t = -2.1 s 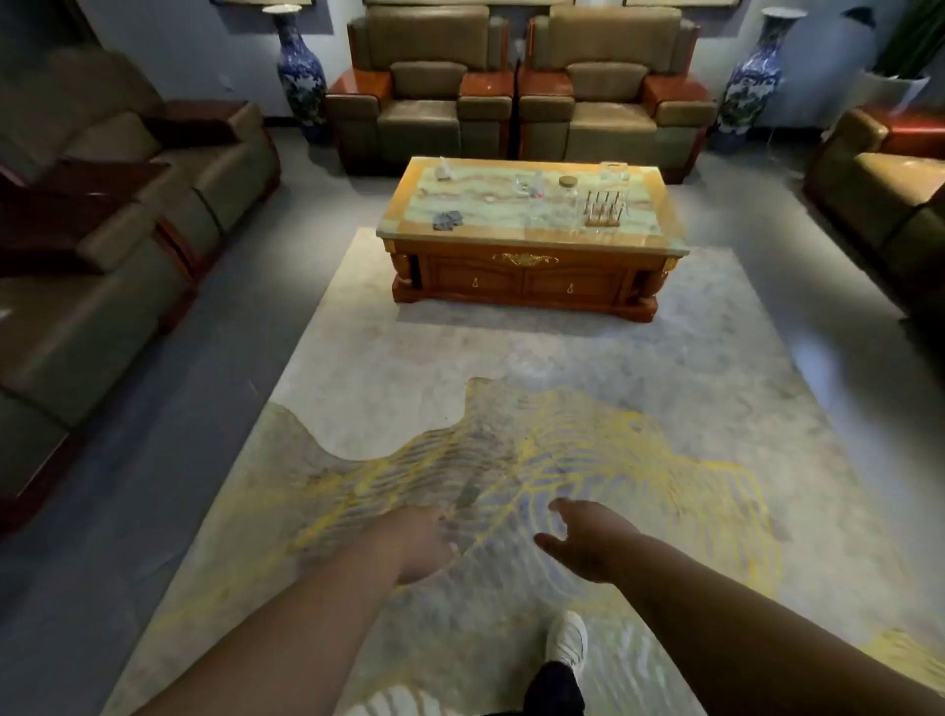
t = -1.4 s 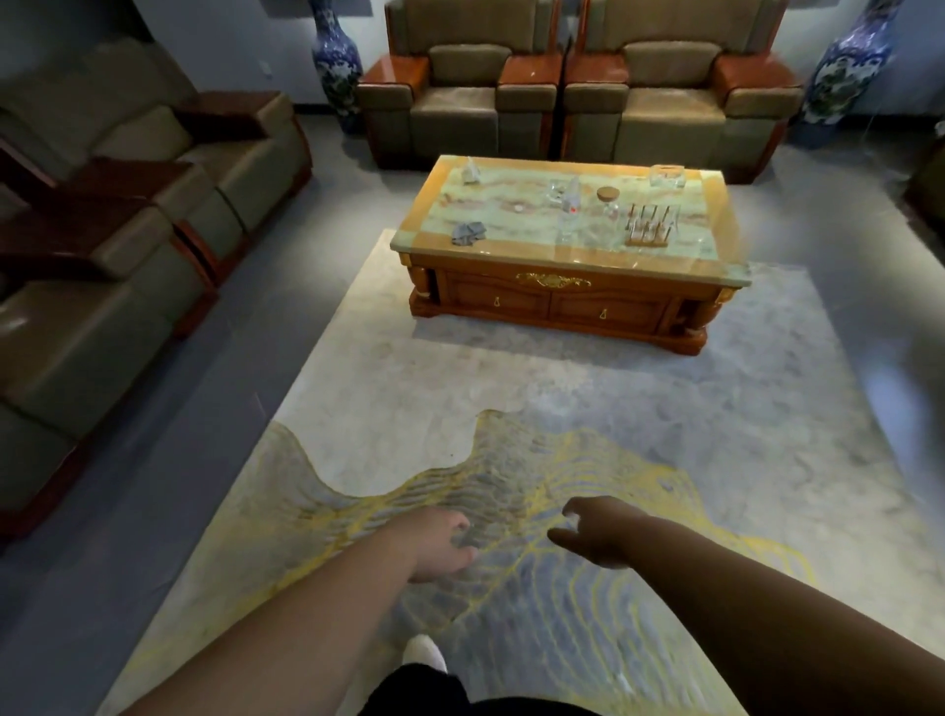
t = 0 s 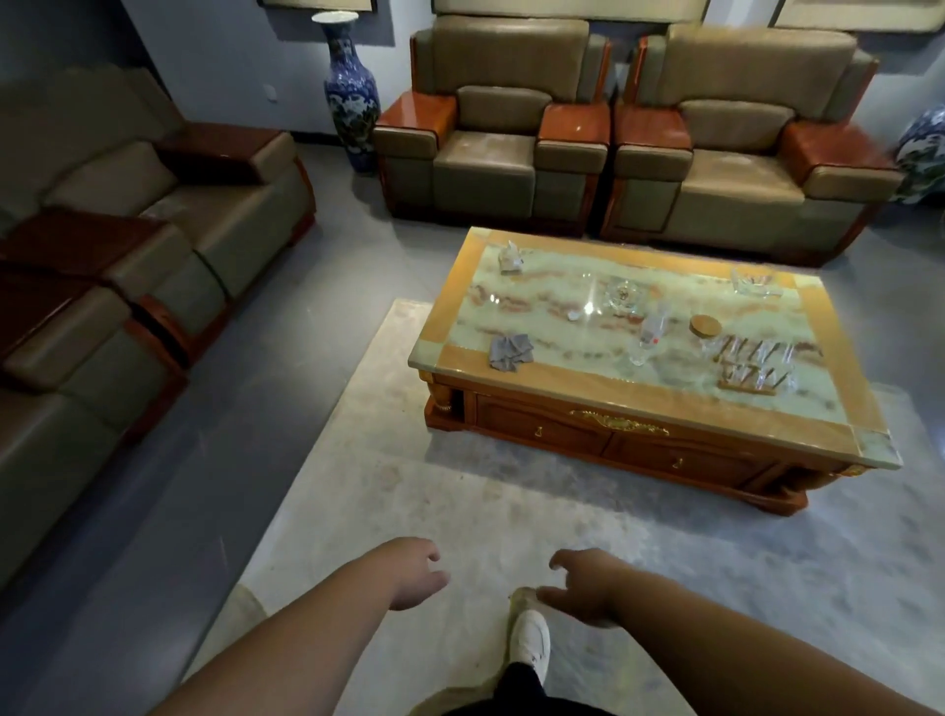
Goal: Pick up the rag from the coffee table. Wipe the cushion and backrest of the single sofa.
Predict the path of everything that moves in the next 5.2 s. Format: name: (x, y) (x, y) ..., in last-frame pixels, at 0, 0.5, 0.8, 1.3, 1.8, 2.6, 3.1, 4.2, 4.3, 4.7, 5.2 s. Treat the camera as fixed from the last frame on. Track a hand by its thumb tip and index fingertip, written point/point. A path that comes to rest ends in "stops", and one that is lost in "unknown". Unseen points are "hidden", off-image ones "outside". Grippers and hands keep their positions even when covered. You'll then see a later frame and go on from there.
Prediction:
gray rag: (511, 351) (511, 351) (511, 351) (511, 351) (511, 351) (508, 345) (508, 285) (469, 265) (464, 275) (416, 302) (296, 399)
left hand: (449, 569)/(434, 552) (478, 401)/(467, 393) (460, 369)/(453, 370) (441, 297)/(436, 303) (441, 329)/(436, 337) (470, 353)/(464, 359) (457, 295)/(452, 301) (405, 300)/(396, 308) (403, 315)/(392, 323) (359, 374)/(345, 388) (246, 541)/(235, 560)
right hand: (534, 590)/(556, 565) (542, 395)/(559, 392) (529, 368)/(543, 369) (498, 304)/(514, 312) (494, 343)/(505, 352) (509, 353)/(509, 351) (513, 281)/(511, 283) (457, 257)/(470, 265) (451, 269)/(465, 274) (397, 304)/(415, 300) (271, 410)/(295, 401)

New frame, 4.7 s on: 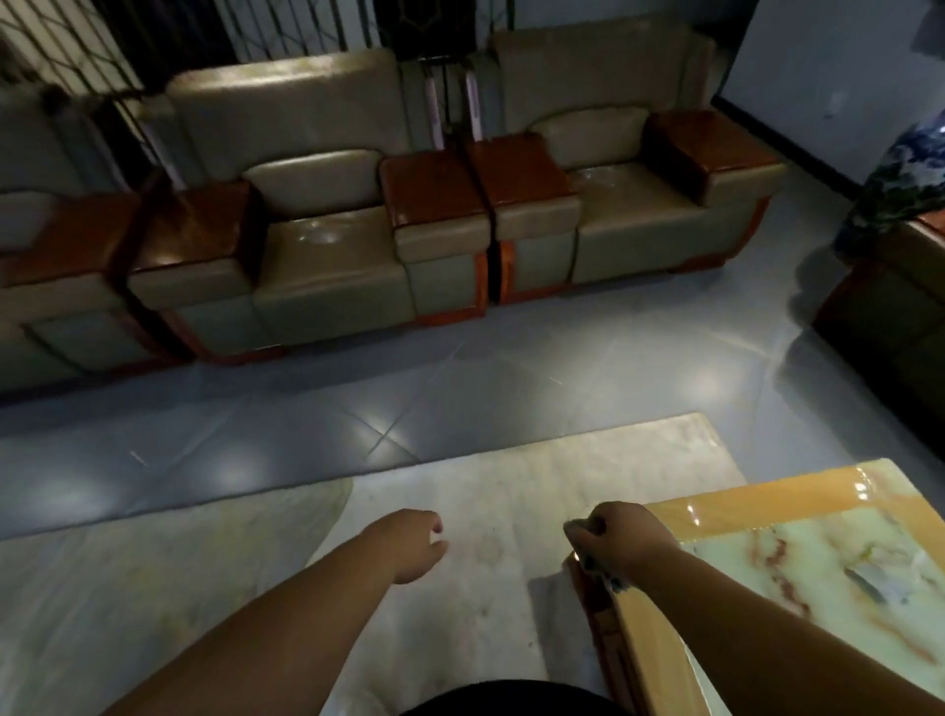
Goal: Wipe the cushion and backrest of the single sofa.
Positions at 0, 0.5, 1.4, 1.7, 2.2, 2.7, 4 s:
gray rag: (591, 554) (357, 509) (99, 460) (52, 404) outside outside outside
left hand: (448, 540)/(438, 525) (232, 555)/(231, 547) (2, 564)/outside (3, 502)/(5, 517) outside outside outside
right hand: (569, 527)/(597, 545) (334, 494)/(361, 506) (79, 465)/(106, 454) (23, 408)/(54, 401) outside outside outside

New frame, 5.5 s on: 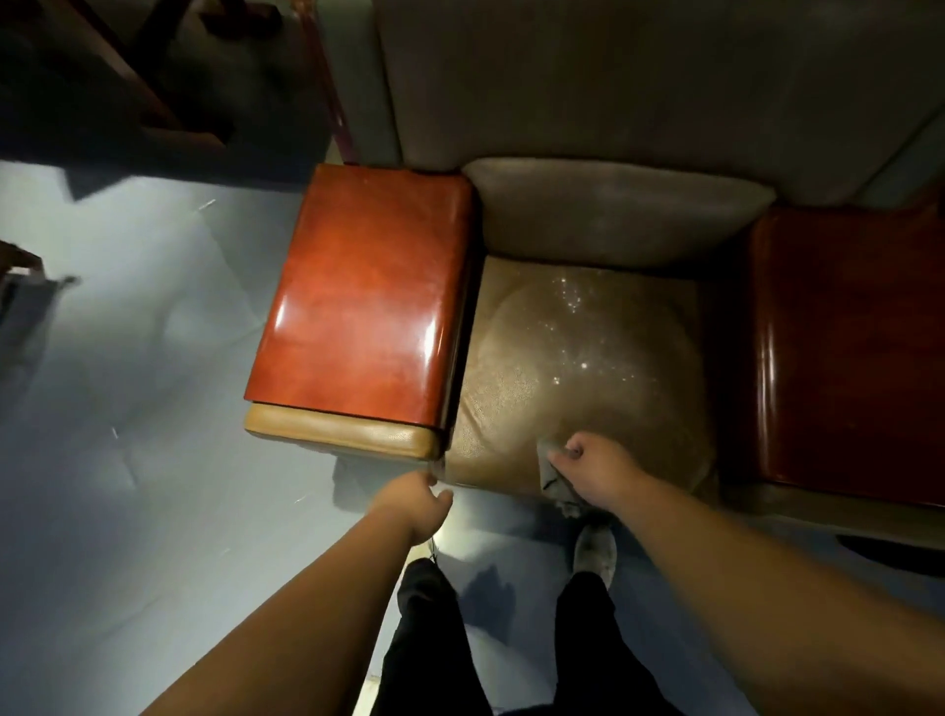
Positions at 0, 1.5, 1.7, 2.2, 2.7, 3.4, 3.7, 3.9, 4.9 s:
gray rag: (558, 478) (473, 432) (470, 433) (481, 425) (487, 412) (485, 410) (514, 407) (487, 444) (582, 440)
left hand: (449, 489)/(432, 478) (419, 400)/(413, 355) (418, 399)/(412, 355) (417, 401)/(412, 356) (418, 401)/(412, 356) (418, 399)/(413, 354) (418, 402)/(413, 356) (419, 401)/(413, 356) (514, 421)/(510, 387)
right hand: (548, 448)/(568, 468) (446, 457)/(454, 440) (467, 420)/(467, 411) (473, 427)/(489, 395) (475, 415)/(488, 383) (456, 424)/(463, 398) (498, 416)/(508, 385) (471, 460)/(474, 430) (545, 441)/(564, 414)

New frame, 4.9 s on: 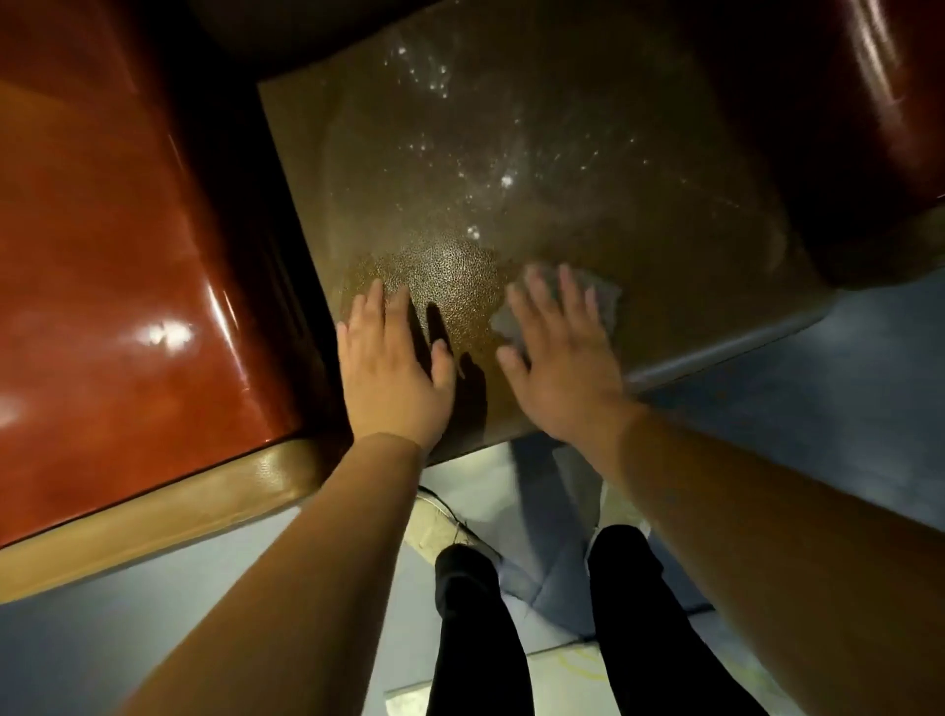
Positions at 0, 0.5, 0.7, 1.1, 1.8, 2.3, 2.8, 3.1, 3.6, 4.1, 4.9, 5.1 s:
gray rag: (561, 310) (609, 323) (539, 374) (605, 368) (578, 396) (651, 341) (660, 316) (717, 241) (709, 223) (703, 193) (674, 151) (648, 170)
left hand: (433, 342)/(396, 288) (443, 352)/(397, 301) (443, 354)/(396, 304) (444, 349)/(397, 303) (440, 349)/(392, 301) (525, 294)/(464, 262) (517, 305)/(459, 269) (519, 305)/(457, 269) (526, 306)/(462, 269) (520, 296)/(458, 269) (507, 261)/(430, 263) (508, 258)/(430, 259)
right hand: (501, 346)/(512, 283) (566, 332)/(560, 338) (515, 404)/(508, 349) (553, 392)/(584, 335) (553, 430)/(564, 373) (613, 383)/(623, 318) (632, 358)/(633, 291) (667, 257)/(703, 206) (661, 247)/(703, 186) (656, 210)/(676, 151) (665, 154)/(676, 106) (615, 188)/(616, 141)

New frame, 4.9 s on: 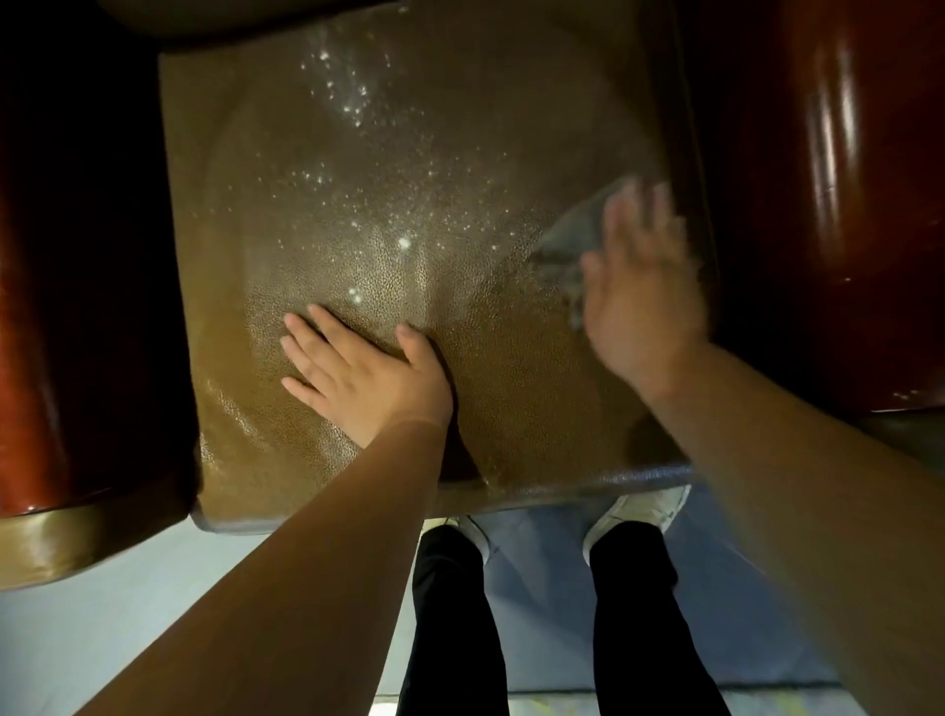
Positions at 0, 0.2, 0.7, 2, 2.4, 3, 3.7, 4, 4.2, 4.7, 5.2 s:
gray rag: (605, 248) (561, 270) (576, 258) (439, 211) (378, 301) (350, 188) (226, 285) (236, 195) (211, 284) (218, 321) (368, 251)
left hand: (394, 329)/(305, 313) (396, 326)/(305, 309) (395, 329)/(305, 309) (294, 365)/(249, 326) (273, 372)/(211, 336) (279, 374)/(218, 337) (280, 377)/(222, 350) (277, 445)/(218, 383) (275, 443)/(214, 379) (274, 440)/(227, 390) (301, 307)/(277, 253)
right hand: (590, 252)/(620, 195) (515, 285)/(537, 223) (522, 296)/(576, 227) (408, 220)/(429, 161) (382, 331)/(349, 269) (316, 219)/(307, 161) (203, 343)/(190, 311) (195, 232)/(197, 170) (174, 354)/(183, 307) (203, 387)/(187, 346) (330, 302)/(323, 235)

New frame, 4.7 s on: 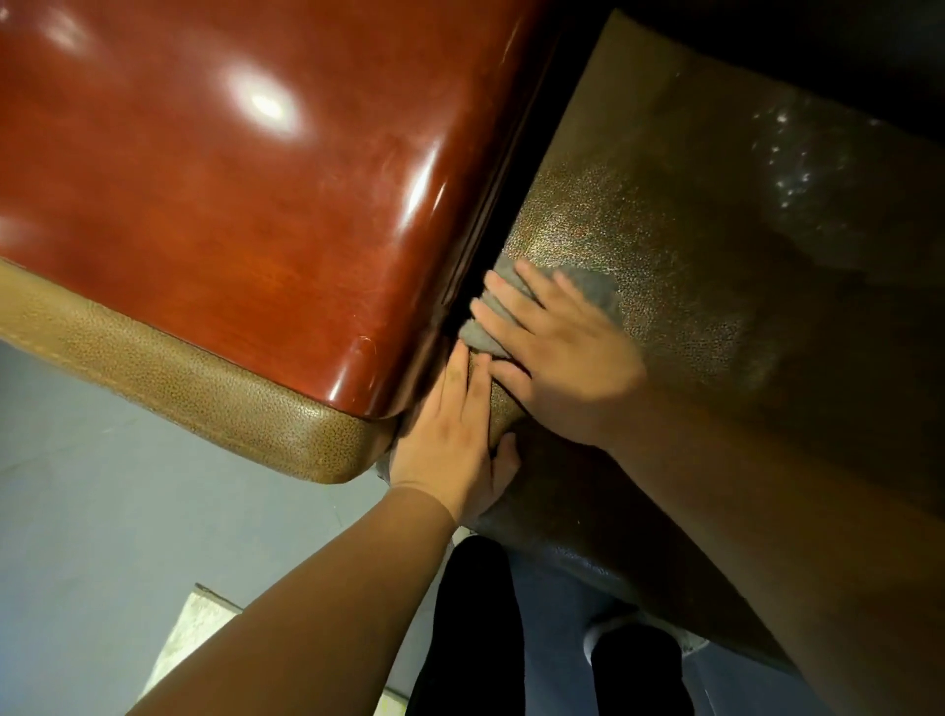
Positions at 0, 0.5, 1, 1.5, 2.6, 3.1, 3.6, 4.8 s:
gray rag: (539, 307) (729, 335) outside outside outside outside (915, 203) (911, 171)
left hand: (502, 436)/(469, 357) (661, 359)/(639, 283) (838, 327)/(833, 252) (791, 328)/(814, 248) (786, 333)/(800, 255) (800, 335)/(808, 256) (716, 233)/(680, 162) (709, 240)/(673, 169)
right hand: (492, 360)/(481, 305) (658, 357)/(686, 291) outside outside (942, 236)/outside (877, 238)/(915, 174) (854, 216)/(892, 166) (901, 161)/(925, 140)

